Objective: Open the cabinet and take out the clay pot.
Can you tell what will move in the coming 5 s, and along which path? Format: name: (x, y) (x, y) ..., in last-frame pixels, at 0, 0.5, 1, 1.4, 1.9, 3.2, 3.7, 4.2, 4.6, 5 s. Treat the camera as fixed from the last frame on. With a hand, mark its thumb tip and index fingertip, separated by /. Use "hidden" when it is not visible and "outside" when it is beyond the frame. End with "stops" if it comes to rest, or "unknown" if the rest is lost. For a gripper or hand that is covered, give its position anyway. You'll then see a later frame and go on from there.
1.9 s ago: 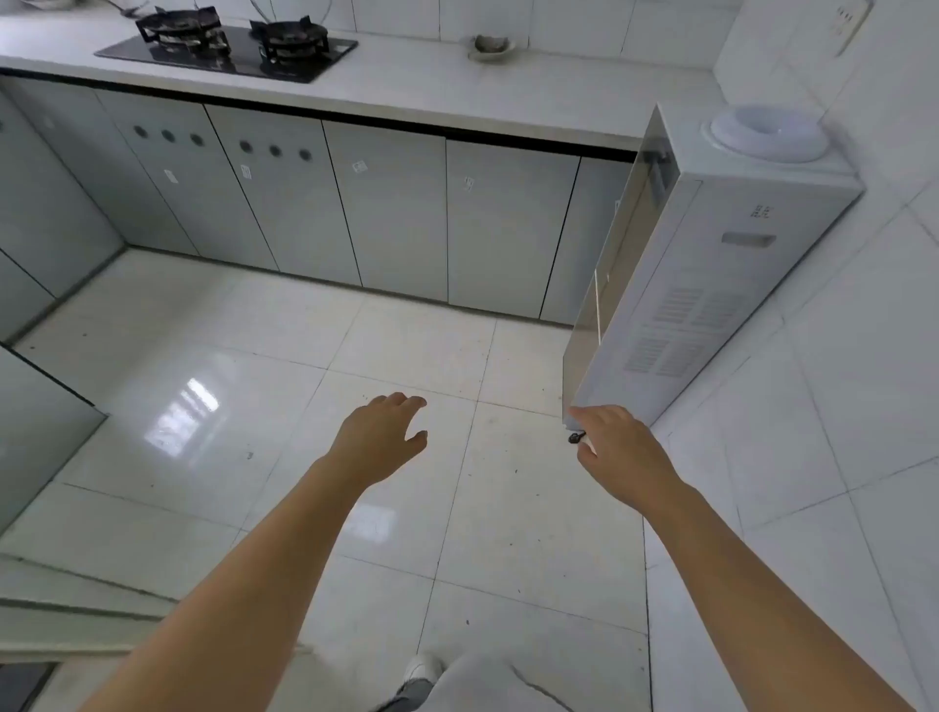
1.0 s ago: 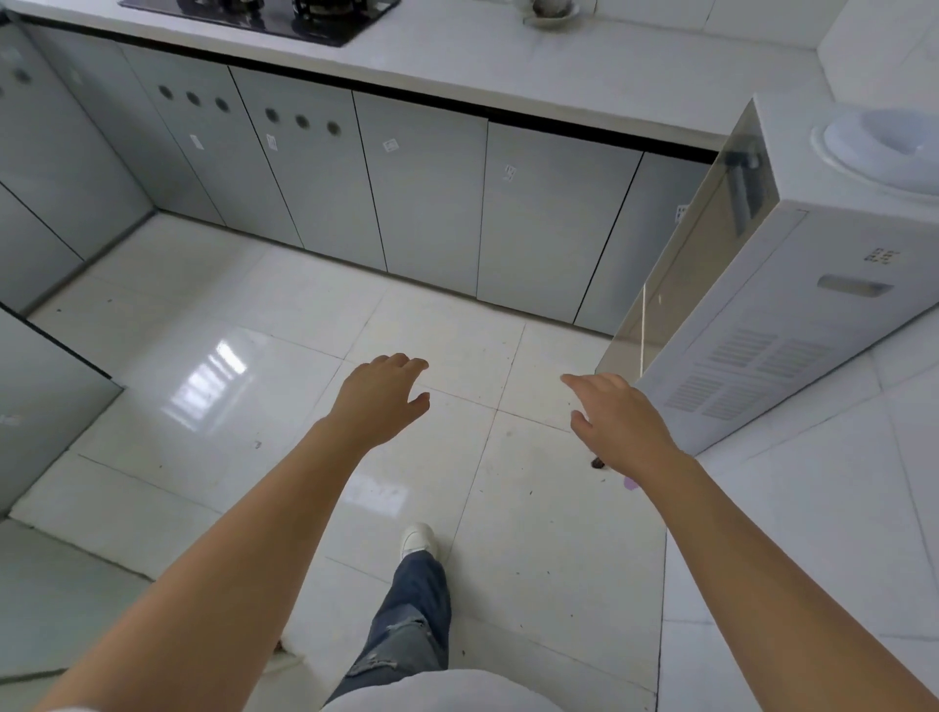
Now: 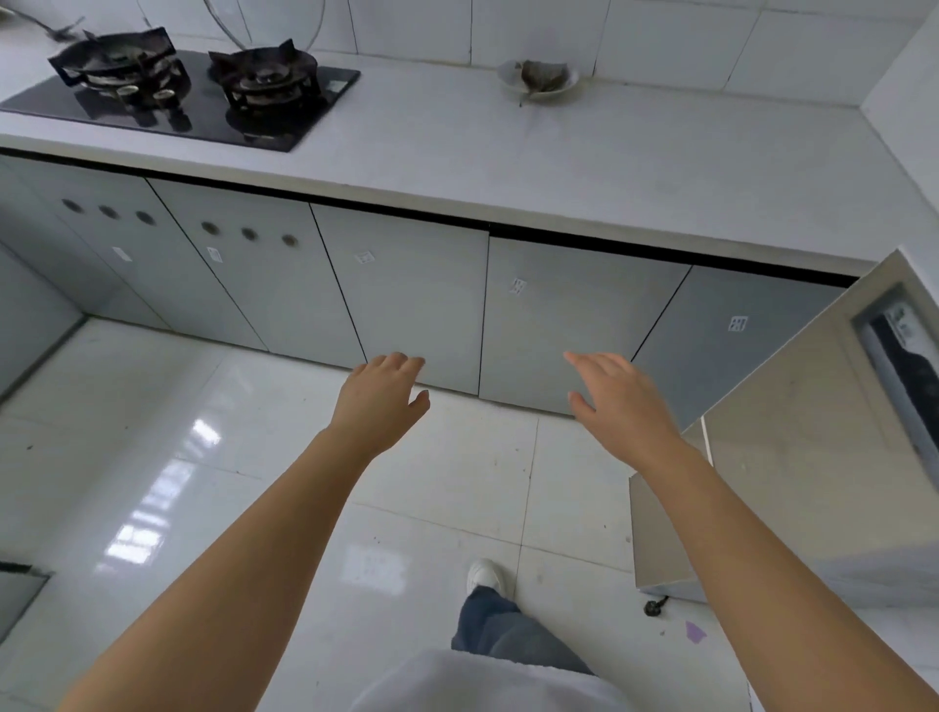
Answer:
grey cabinet door with black frame: (569, 323) (569, 323) (569, 323) (569, 323) (569, 323) (569, 323) (569, 323) (557, 327) (545, 338) (536, 339)
left hand: (426, 386)/(422, 354) (436, 266)/(432, 246) (415, 202)/(426, 190) (407, 199)/(427, 185) (405, 235)/(424, 220) (454, 295)/(463, 283) (465, 257)/(475, 241) (464, 252)/(479, 227) (462, 252)/(477, 232) (465, 256)/(478, 235)
right hand: (574, 386)/(569, 348) (541, 267)/(538, 243) (498, 224)/(511, 205) (483, 226)/(503, 207) (468, 278)/(490, 258) (494, 321)/(508, 303) (497, 260)/(509, 235) (496, 260)/(509, 233) (498, 270)/(508, 249) (501, 273)/(503, 235)

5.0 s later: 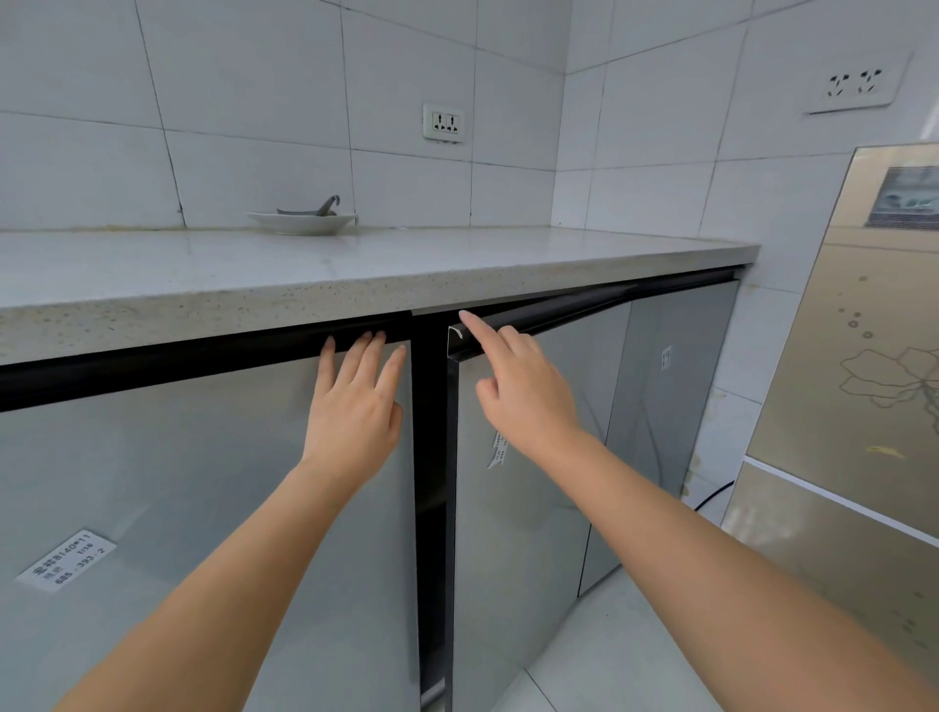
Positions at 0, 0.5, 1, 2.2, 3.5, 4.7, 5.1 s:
grey cabinet door with black frame: (528, 499) (543, 495) (577, 504) (711, 517) (741, 475) stops
left hand: (371, 409)/(385, 356) (412, 358)/(441, 314) (503, 317)/(507, 271) (543, 315)/(545, 262) (506, 443)/(508, 420) (485, 415)/(456, 409) (487, 421)/(461, 410)
right hand: (493, 376)/(467, 307) (550, 355)/(503, 327) (633, 361)/(591, 352) (890, 387)/(929, 327) (640, 474)/(648, 446) (535, 410)/(534, 422) (524, 416)/(521, 425)

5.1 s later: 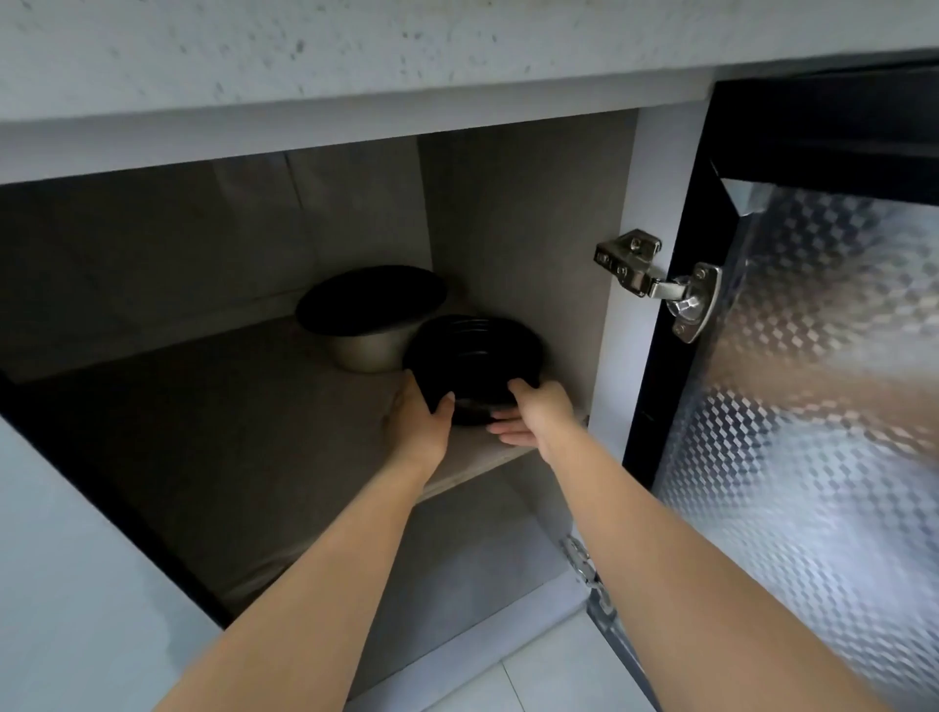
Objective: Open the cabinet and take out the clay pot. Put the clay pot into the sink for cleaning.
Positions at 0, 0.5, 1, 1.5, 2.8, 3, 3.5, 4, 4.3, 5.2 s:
black clay pot: (472, 367) (482, 396) (484, 410) (486, 409) hidden hidden hidden hidden hidden hidden
left hand: (448, 389)/(414, 367) (439, 407)/(415, 379) (436, 421)/(422, 389) (428, 420)/(423, 389) unknown
right hand: (510, 381)/(511, 392) (531, 408)/(545, 408) (544, 424)/(560, 426) (527, 432)/(542, 415) unknown

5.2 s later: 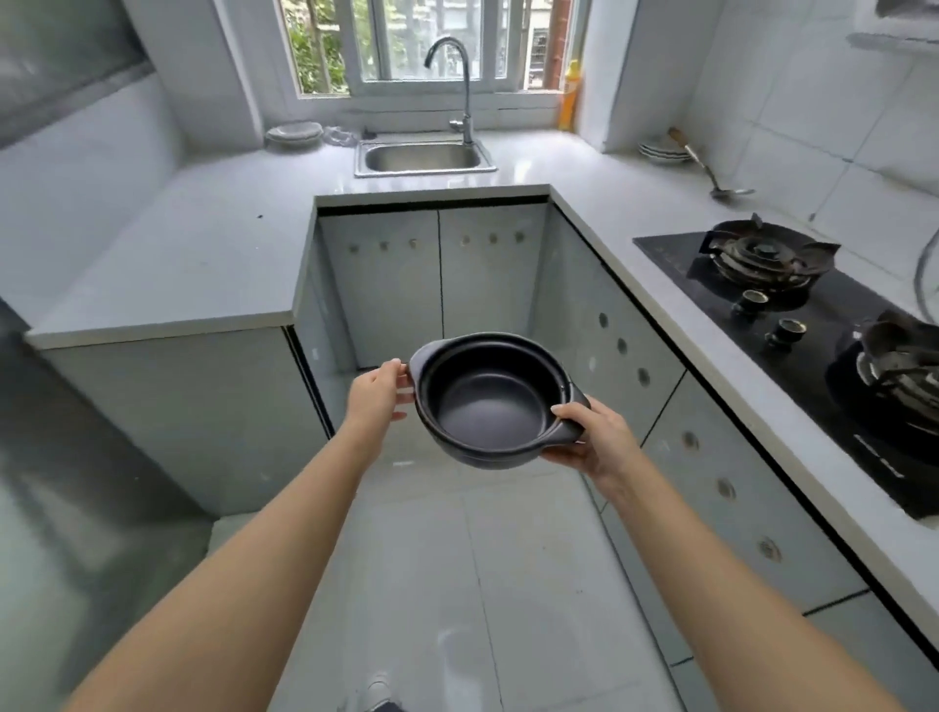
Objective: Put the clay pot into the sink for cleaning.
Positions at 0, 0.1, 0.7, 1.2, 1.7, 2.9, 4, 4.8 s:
black clay pot: (491, 399) (453, 396) (246, 348) (195, 303) (167, 268) (159, 265) stops
left hand: (397, 361)/(420, 372) (354, 364)/(379, 374) (134, 335)/(169, 337) (88, 292)/(125, 300) (80, 273)/(105, 278) (72, 271)/(96, 267) (100, 219)/(94, 213) (252, 195)/(251, 190)
right hand: (550, 413)/(547, 401) (510, 404)/(507, 395) (297, 343)/(291, 332) (240, 293)/(237, 285) (208, 257)/(202, 252) (197, 254)/(202, 258) (208, 202)/(201, 194) (327, 188)/(325, 180)

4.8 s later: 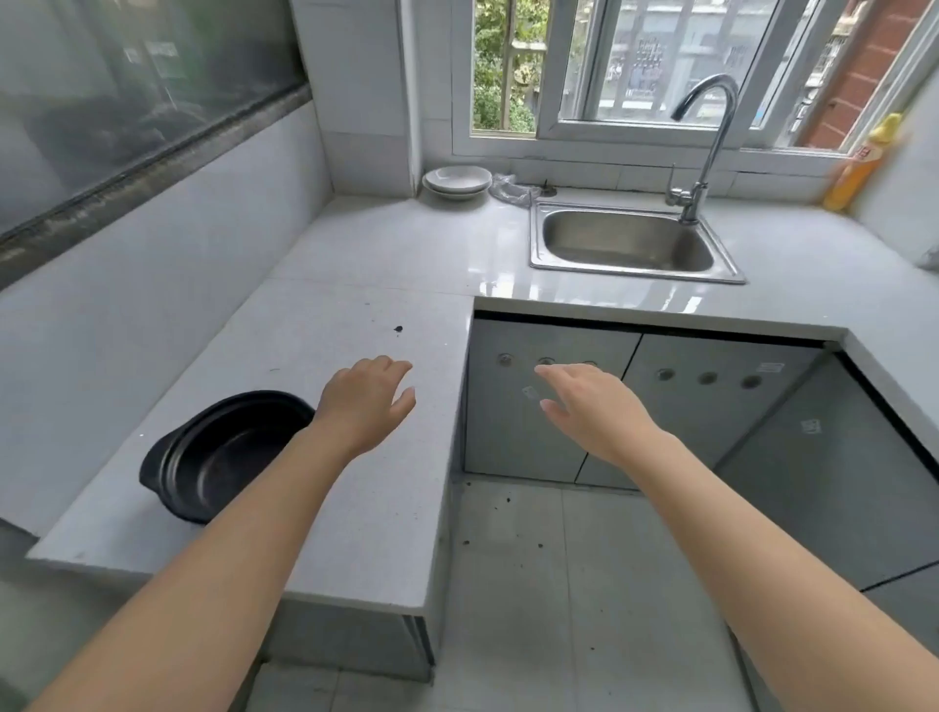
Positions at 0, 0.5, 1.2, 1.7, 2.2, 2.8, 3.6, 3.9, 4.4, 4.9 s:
black clay pot: (232, 455) (232, 455) (232, 455) (232, 455) (232, 455) (256, 458) (284, 398) (356, 320) (541, 246) (639, 236)
left hand: (411, 382)/(409, 357) (509, 366)/(497, 347) (422, 299)/(408, 289) (314, 351)/(284, 350) (267, 472)/(218, 480) (194, 510)/(175, 522) (221, 432)/(214, 436) (299, 332)/(294, 335) (500, 239)/(486, 228) (603, 223)/(595, 212)
right hand: (547, 395)/(539, 363) (637, 372)/(618, 348) (513, 286)/(496, 269) (400, 299)/(370, 289) (324, 354)/(290, 353) (274, 403)/(263, 407) (320, 350)/(305, 364) (400, 290)/(384, 301) (582, 236)/(567, 242) (682, 236)/(665, 235)

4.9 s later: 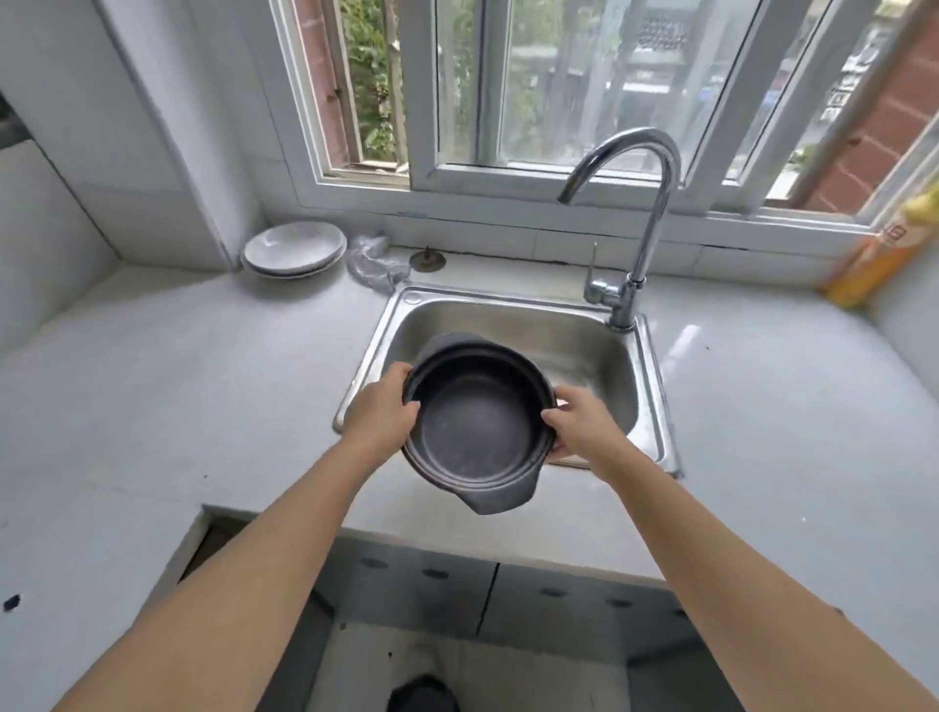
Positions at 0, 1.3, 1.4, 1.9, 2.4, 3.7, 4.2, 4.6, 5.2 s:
black clay pot: (477, 421) (513, 387) stops
left hand: (414, 396)/(411, 367) (472, 370)/(477, 357) (472, 372)/(476, 358) (471, 374)/(476, 360) (469, 381)/(469, 367) (472, 392)/(471, 371) stops
right hand: (555, 421)/(530, 413) (563, 395)/(546, 383) (563, 396)/(545, 384) (559, 396)/(547, 384) (574, 330)/(570, 317) (594, 272)/(589, 258) stops

